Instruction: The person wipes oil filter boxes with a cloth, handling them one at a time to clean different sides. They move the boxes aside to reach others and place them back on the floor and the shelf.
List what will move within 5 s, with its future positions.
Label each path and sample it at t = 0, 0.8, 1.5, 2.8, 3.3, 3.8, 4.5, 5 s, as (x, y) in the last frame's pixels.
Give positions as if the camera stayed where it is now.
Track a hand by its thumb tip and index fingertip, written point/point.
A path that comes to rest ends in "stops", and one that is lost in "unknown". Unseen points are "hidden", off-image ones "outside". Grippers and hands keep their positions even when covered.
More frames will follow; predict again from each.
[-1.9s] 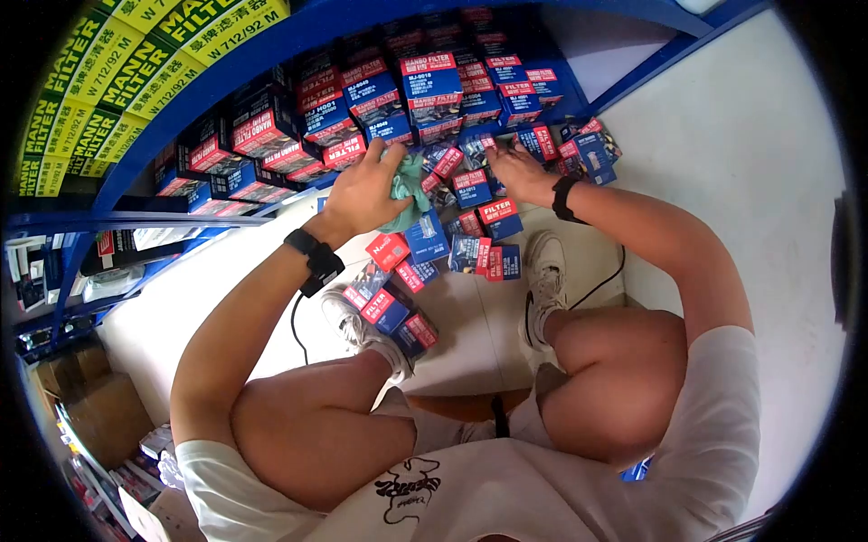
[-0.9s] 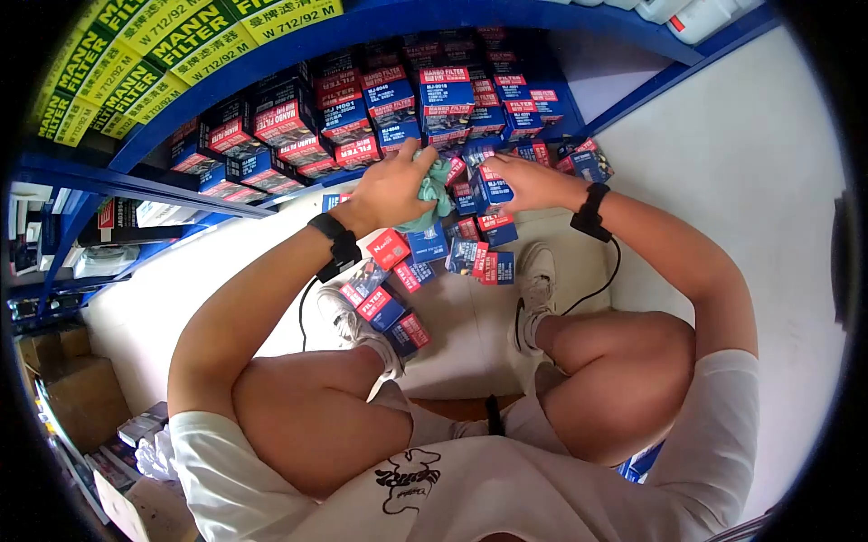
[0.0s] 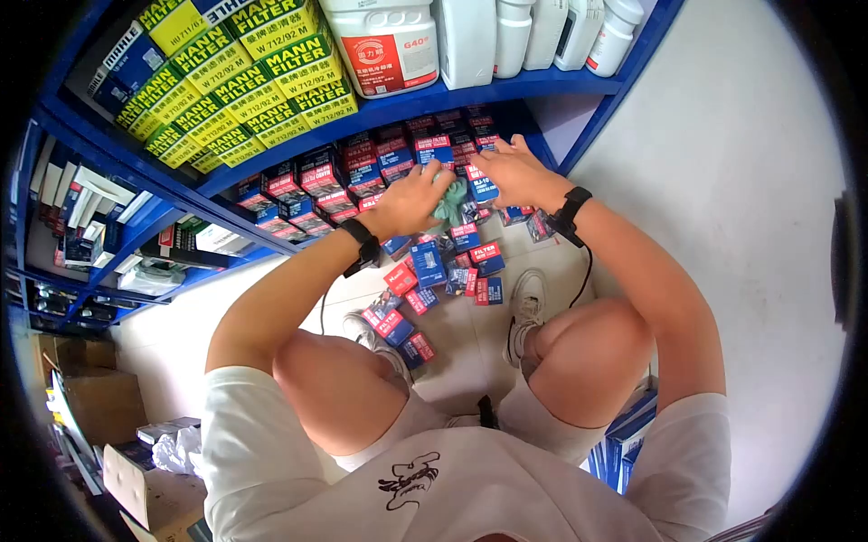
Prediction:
green cleaning cloth: (452, 202) (437, 204) (448, 208) (445, 204) (449, 206) (444, 205) (454, 192) (448, 185)
left hand: (435, 215)/(450, 174) (439, 193)/(435, 156) (447, 201)/(446, 161) (443, 199)/(440, 160) (449, 205)/(448, 165) (441, 205)/(437, 167) (451, 199)/(450, 157) (447, 187)/(440, 147)
right hand: (498, 202)/(482, 163) (462, 209)/(456, 161) (470, 203)/(461, 156) (468, 214)/(463, 166) (471, 215)/(463, 164) (470, 203)/(466, 150) (478, 199)/(473, 149) (465, 201)/(459, 146)

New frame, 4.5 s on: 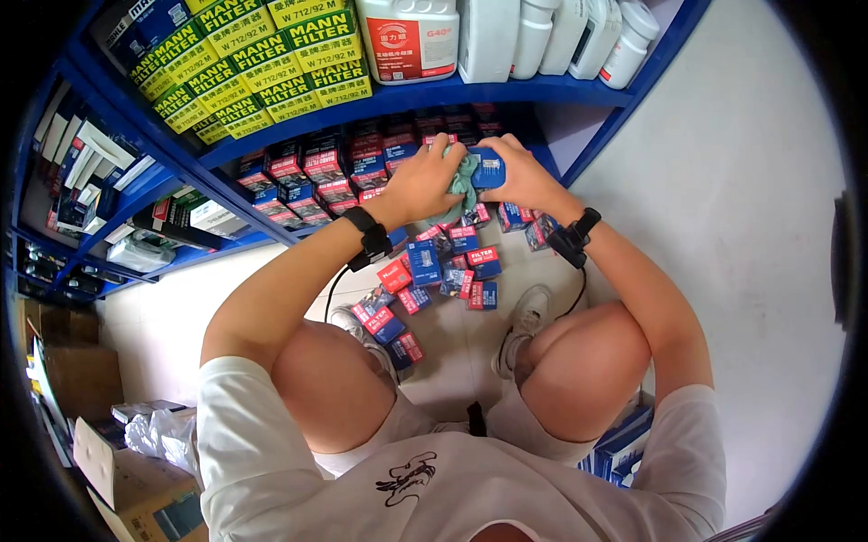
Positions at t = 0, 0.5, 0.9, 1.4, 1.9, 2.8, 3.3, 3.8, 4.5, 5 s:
left hand: (457, 193)/(461, 150) (454, 181)/(452, 140) (450, 175)/(449, 137) (453, 187)/(452, 148) (453, 185)/(452, 147) (457, 204)/(463, 163) (459, 196)/(463, 158) (454, 195)/(459, 156) (446, 193)/(449, 155) (462, 199)/(468, 160)

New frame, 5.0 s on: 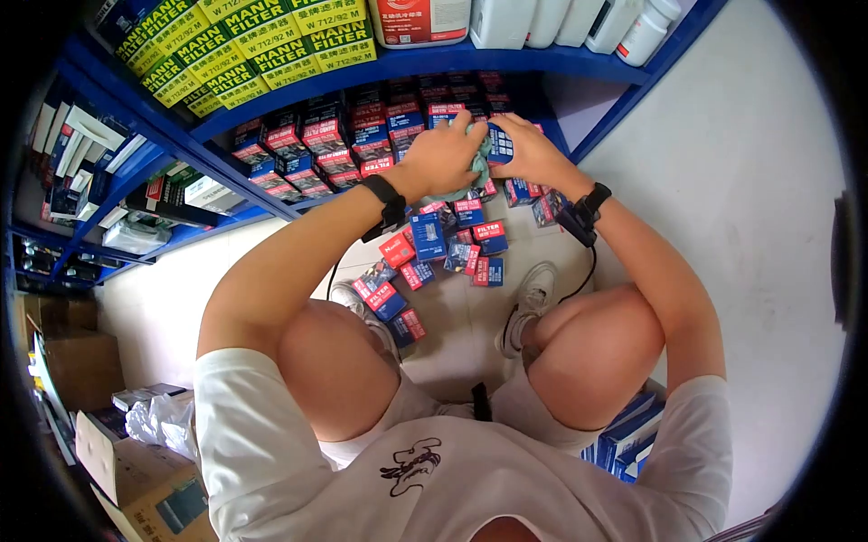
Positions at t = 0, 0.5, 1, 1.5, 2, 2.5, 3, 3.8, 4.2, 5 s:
green cleaning cloth: (477, 167) (476, 164) (452, 160) (463, 172) (434, 179) (439, 191) (453, 200) (446, 209) stops
blue and red oil filter box: (498, 145) (498, 149) (490, 144) (498, 153) (533, 165) (549, 157) (542, 151) (546, 157) (540, 158) (534, 142)
left hand: (471, 169)/(479, 129) (470, 169)/(479, 126) (444, 156)/(450, 114) (463, 165)/(464, 126) (433, 174)/(434, 136) (436, 187)/(442, 152) (449, 197)/(455, 161) (440, 209)/(446, 175) stops
right hand: (489, 170)/(489, 116) (486, 177)/(486, 122) (492, 168)/(496, 117) (495, 181)/(488, 130) (535, 185)/(528, 144) (553, 169)/(549, 137) (544, 164)/(545, 135) (557, 168)/(546, 142) (541, 173)/(537, 143) (544, 166)/(545, 167)

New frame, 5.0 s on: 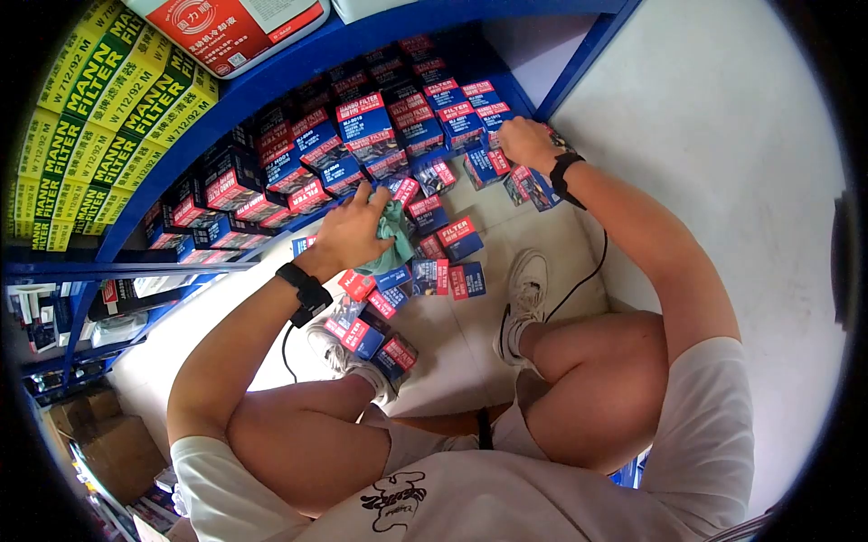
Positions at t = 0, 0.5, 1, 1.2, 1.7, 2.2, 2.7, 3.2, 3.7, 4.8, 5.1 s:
green cleaning cloth: (393, 236) (394, 237) (394, 238) (392, 240) (390, 243) (387, 243) (387, 243) (388, 242) (383, 240) (358, 247) (353, 247)
blue and red oil filter box: (541, 188) (541, 188) (541, 188) (541, 188) (525, 203) (489, 216) (489, 216) (489, 216) (489, 216) hidden hidden
right hand: (507, 137)/(510, 137) (506, 144)/(492, 130) (502, 147)/(490, 132) (513, 149)/(514, 139) (503, 179)/(519, 163) (532, 170)/(536, 168) (540, 170)/(543, 168) (544, 151)/(544, 133) (501, 208)/(485, 184) (466, 245)/(440, 239) (485, 234)/(460, 220)

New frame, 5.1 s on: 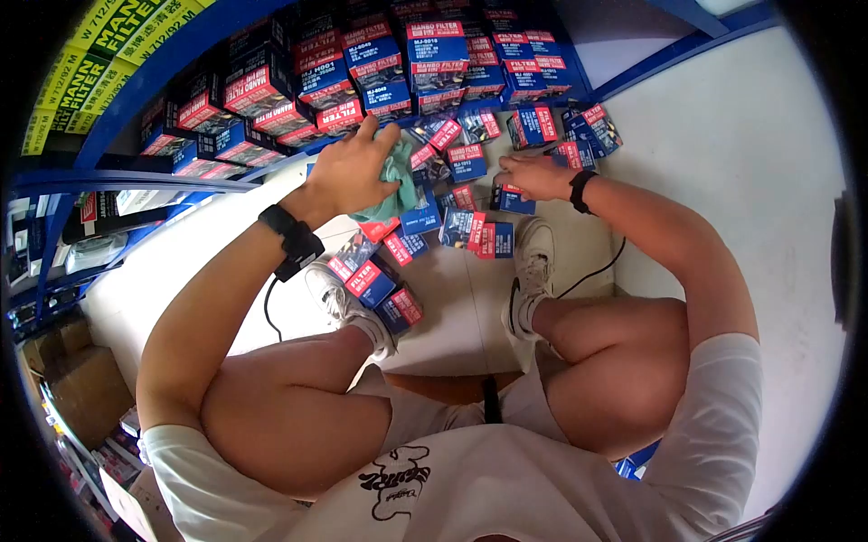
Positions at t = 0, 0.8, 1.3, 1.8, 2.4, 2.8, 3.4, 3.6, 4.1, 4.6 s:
green cleaning cloth: (395, 180) (393, 178) (390, 186) (404, 180) (414, 181) (459, 171) (463, 150) (448, 146) (435, 150) (449, 160)
blue and red oil filter box: (467, 163) (463, 162) (473, 160) (480, 134) (481, 137) (487, 135) (494, 127) (485, 134) (475, 128) (482, 136)
left hand: (389, 182)/(391, 132) (386, 182)/(387, 133) (383, 184)/(386, 136) (397, 179)/(402, 131) (407, 182)/(412, 132) (456, 172)/(464, 116) (462, 142)/(464, 91) (451, 135)/(446, 87) (434, 141)/(426, 92) (450, 145)/(446, 95)
right hand: (522, 197)/(499, 176) (485, 167)/(467, 144) (495, 172)/(480, 143) (504, 153)/(491, 120) (496, 161)/(478, 116) (481, 165)/(470, 102) (477, 161)/(477, 92) (477, 164)/(470, 96) (465, 161)/(459, 93) (476, 170)/(470, 104)

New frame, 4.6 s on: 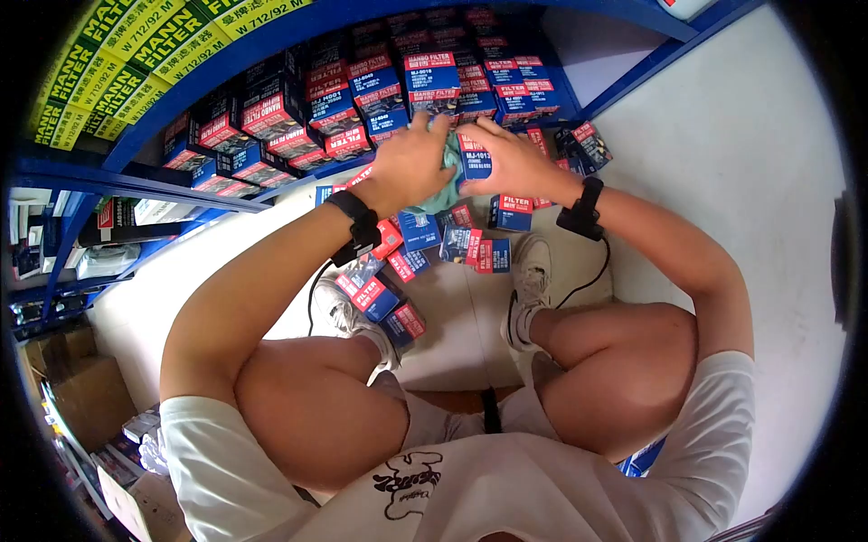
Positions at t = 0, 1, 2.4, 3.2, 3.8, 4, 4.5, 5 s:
green cleaning cloth: (445, 179) (457, 179) (454, 163) (441, 165) (450, 166) (442, 167) stops
blue and red oil filter box: (473, 156) (479, 151) (475, 146) (479, 142) (479, 145) (475, 155) (482, 137) (471, 159)
right hand: (469, 187)/(462, 128) (477, 175)/(465, 121) (469, 175)/(462, 120) (480, 168)/(478, 109) (472, 170)/(464, 116) (469, 185)/(460, 133) (476, 152)/(500, 113) (468, 190)/(459, 127)

